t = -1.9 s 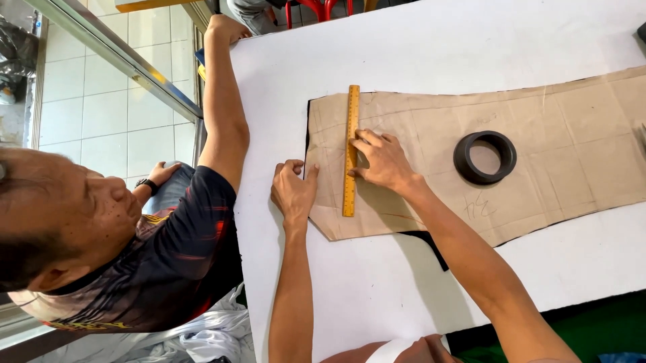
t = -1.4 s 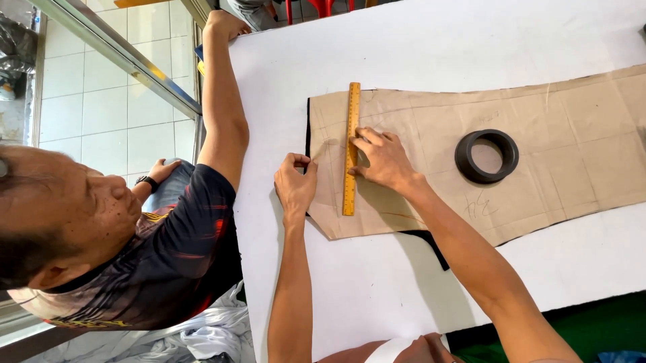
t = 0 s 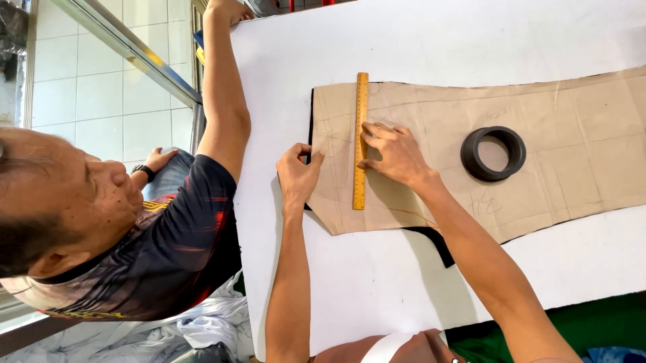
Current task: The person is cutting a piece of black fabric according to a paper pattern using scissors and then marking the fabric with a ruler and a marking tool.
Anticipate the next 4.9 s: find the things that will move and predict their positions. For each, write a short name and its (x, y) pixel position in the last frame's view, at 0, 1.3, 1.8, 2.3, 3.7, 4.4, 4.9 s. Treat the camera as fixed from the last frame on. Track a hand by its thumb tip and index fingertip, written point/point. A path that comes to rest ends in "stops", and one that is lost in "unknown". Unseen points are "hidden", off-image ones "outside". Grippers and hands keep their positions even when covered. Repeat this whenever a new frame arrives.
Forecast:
orange tailor's chalk: hidden hidden hidden hidden hidden (275, 261) (342, 260)
black fabric trouser panel: (439, 244) (336, 156) (326, 166) (319, 107) (316, 117) (439, 246) (439, 246)
left hand: (321, 157)/(317, 156) (329, 137)/(347, 135) (328, 144)/(331, 135) (332, 127)/(326, 115) (323, 150)/(327, 147) (277, 261)/(272, 247) (343, 260)/(337, 243)
right hand: (357, 164)/(358, 134) (367, 162)/(364, 143) (359, 162)/(358, 137) (358, 163)/(357, 137) (356, 167)/(355, 140) (354, 159)/(389, 170) (366, 179)/(371, 181)

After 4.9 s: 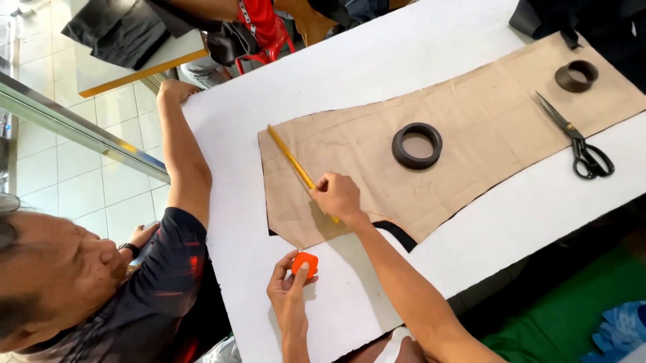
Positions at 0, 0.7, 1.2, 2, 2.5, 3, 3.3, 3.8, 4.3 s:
yellow ruler: (303, 173) (373, 211) (303, 169) stops
orange tailor's chalk: (305, 265) (423, 203) (436, 147) hidden hidden hidden hidden hidden hidden
large black ring weight: (417, 146) (417, 146) (417, 146) (416, 145) (416, 144) (416, 145) (415, 145) (414, 143) (419, 104)
left hand: (304, 264)/(298, 252) (369, 208)/(373, 210) (300, 185)/(288, 190) (316, 166)/(284, 171) stops
right hand: (314, 192)/(319, 193) (404, 216)/(412, 217) (414, 152)/(416, 145) (414, 168)/(423, 119) (416, 168)/(422, 122) (414, 169)/(424, 122) (414, 169)/(424, 122) (415, 170)/(423, 124) (411, 130)/(425, 93)

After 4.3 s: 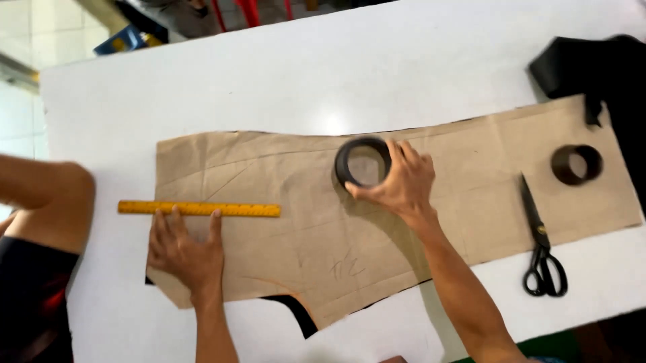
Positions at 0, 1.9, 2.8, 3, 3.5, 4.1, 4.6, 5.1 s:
orange tailor's chalk: hidden hidden (608, 160) (592, 154) (555, 140) (551, 302) (451, 326) (299, 132)
large black ring weight: (364, 165) (387, 84) stops
small dark brown ring weight: (576, 164) (576, 164) (579, 150) (530, 108) (483, 94) stops
black tailor's scissors: (541, 235) (541, 235) (541, 235) (541, 235) (541, 235) (514, 268) (410, 317) (421, 317)
right hand: (349, 193)/(381, 147) (611, 202)/(609, 191) (562, 146)/(593, 168) (506, 109)/(535, 109) (520, 134)/(543, 144) (519, 292)/(534, 296) (425, 334)/(423, 315) (288, 141)/(300, 134)

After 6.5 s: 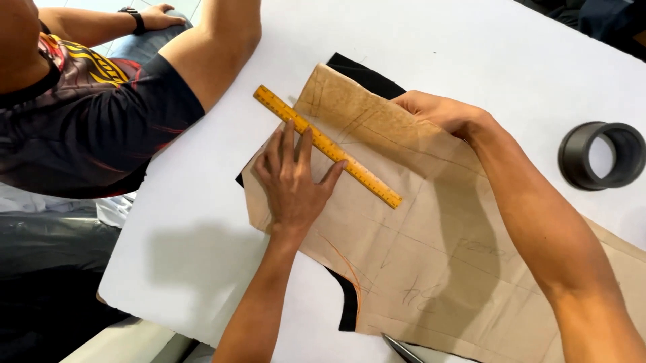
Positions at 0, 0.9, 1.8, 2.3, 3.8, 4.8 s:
orange tailor's chalk: hidden hidden (339, 114) (309, 99) (383, 89) hidden
brown paper trouser pattern: (500, 277) (490, 262) (480, 252) (475, 248) (493, 246) (493, 247)
black fabric trouser panel: (365, 77) (365, 77) (365, 77) (365, 77) (375, 101) (354, 107)
left hand: (345, 164)/(309, 131) (347, 162)/(308, 131) (339, 152)/(304, 130) (338, 152)/(302, 127) (337, 154)/(302, 130) (340, 157)/(295, 127)
right hand: (384, 130)/(385, 138) (363, 137)/(378, 130) (333, 121)/(342, 132) (309, 100)/(314, 110) (382, 91)/(376, 100) (361, 133)/(365, 145)

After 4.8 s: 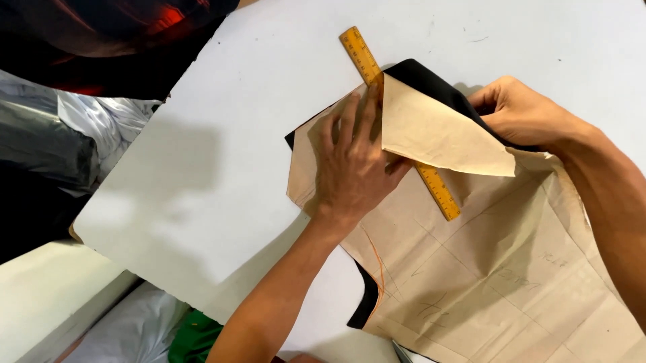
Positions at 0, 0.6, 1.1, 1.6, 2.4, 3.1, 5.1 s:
yellow ruler: (400, 123) (400, 123) (400, 123) (400, 123) (400, 123) (396, 128) outside
brown paper trouser pattern: (515, 277) (521, 276) (527, 270) (523, 279) (517, 289) stops
black fabric trouser panel: (434, 89) (437, 84) (447, 92) (445, 88) (360, 306) stops
left hand: (420, 149)/(386, 96) (422, 152)/(385, 97) (416, 147)/(385, 96) (416, 148)/(383, 97) (421, 156)/(391, 99) (393, 145)/(379, 95) unknown
right hand: (449, 127)/(447, 142) (438, 116)/(448, 128) (434, 97)/(441, 114) (410, 77)/(438, 98) outside (424, 201)/(443, 194) outside

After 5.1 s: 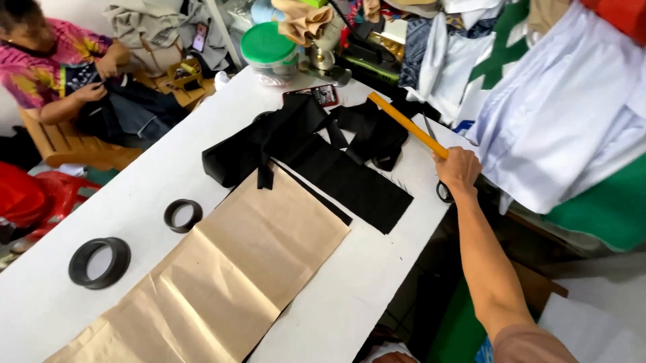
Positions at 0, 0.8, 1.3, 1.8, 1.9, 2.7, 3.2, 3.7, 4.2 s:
yellow ruler: (412, 128) (400, 141) (386, 165) (369, 194) (369, 194) hidden hidden hidden hidden
brown paper trouser pattern: (167, 318) (167, 318) (167, 318) outside outside (193, 339) (214, 313) (240, 312) (243, 318)
black fabric trouser panel: (325, 202) (325, 202) (325, 202) (325, 202) (325, 202) outside outside outside outside
right hand: (435, 155)/(446, 160) (424, 173)/(433, 166) (404, 195)/(406, 191) (328, 262)/(342, 235) (332, 263)/(338, 253) unknown

